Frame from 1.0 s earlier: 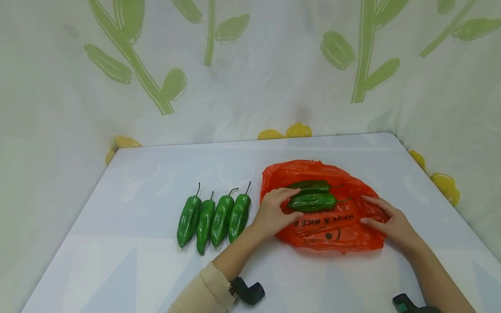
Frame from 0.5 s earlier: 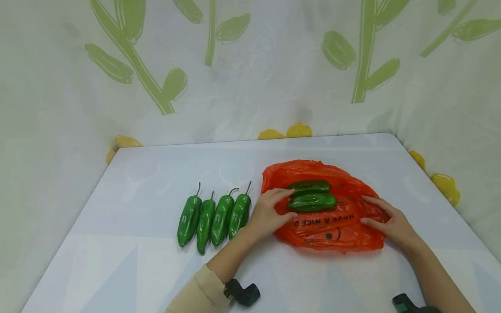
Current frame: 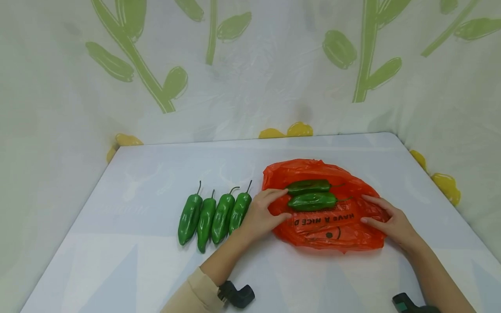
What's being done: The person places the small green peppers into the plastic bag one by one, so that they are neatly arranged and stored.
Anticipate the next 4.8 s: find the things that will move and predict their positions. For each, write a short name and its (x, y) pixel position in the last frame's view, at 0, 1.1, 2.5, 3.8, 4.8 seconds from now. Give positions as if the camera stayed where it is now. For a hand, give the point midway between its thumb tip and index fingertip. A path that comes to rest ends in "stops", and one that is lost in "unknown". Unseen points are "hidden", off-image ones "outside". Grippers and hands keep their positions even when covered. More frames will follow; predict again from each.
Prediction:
left hand: (288, 204) (268, 203) (246, 203) (209, 203) (177, 201)

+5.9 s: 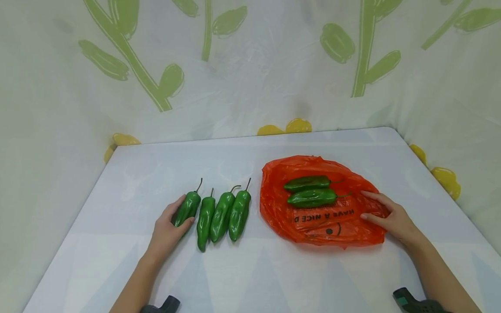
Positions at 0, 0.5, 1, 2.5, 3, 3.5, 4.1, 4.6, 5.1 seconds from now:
green pepper: (186, 213) (183, 209) (182, 207) (210, 202) (221, 201) (232, 201) (244, 200) (256, 200) (265, 201)
left hand: (187, 208) (184, 207) (184, 204) (212, 201) (224, 200) (234, 200) (247, 200) (258, 199) (267, 200)

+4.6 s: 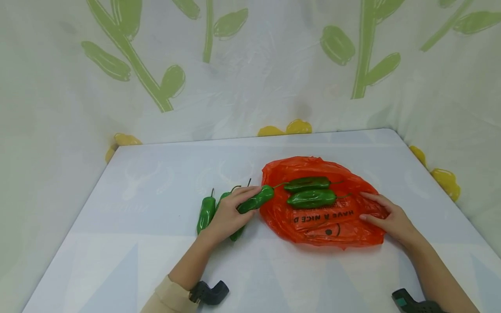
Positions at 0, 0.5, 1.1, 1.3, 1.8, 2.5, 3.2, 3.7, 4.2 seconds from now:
green pepper: (255, 200) (264, 200) (274, 201) (279, 201) (286, 200) (305, 201) (329, 209) (330, 212) (328, 215)
left hand: (257, 200) (267, 200) (276, 200) (280, 201) (289, 201) (307, 202) (332, 211) (332, 213) (329, 214)

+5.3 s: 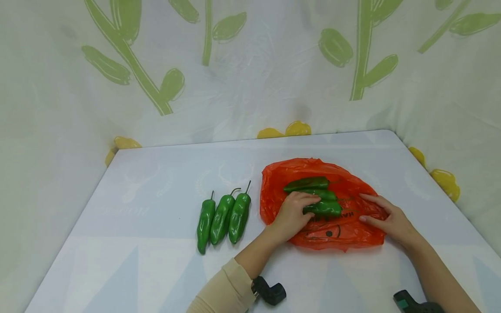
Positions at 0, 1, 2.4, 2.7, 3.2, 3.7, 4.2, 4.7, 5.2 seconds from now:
left hand: (317, 207) (319, 204) (305, 205) (300, 204) (292, 205) (285, 207) (272, 207) (264, 209) (254, 210)

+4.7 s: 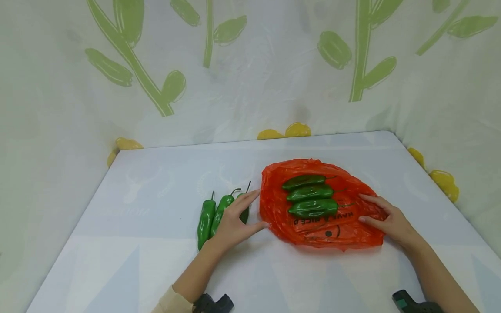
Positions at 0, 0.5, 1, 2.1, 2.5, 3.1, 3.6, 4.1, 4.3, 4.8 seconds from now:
slender green pepper: (205, 223) (205, 223) (205, 223) (205, 223) (205, 223) (205, 223) (201, 221) (196, 216) stops
left hand: (264, 209) (254, 210) (241, 210) (215, 216) (210, 214) (208, 211) (205, 211) (200, 212) stops

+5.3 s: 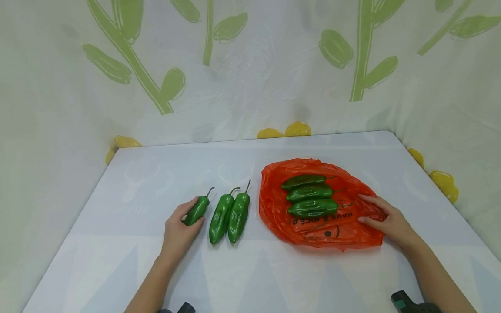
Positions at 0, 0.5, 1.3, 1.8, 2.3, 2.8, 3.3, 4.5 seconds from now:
slender green pepper: (195, 213) (196, 212) (207, 209) (217, 208) (226, 208) (236, 208) (245, 209) (269, 209)
left hand: (198, 209) (200, 208) (213, 206) (222, 205) (232, 205) (242, 204) (251, 206) (274, 206)

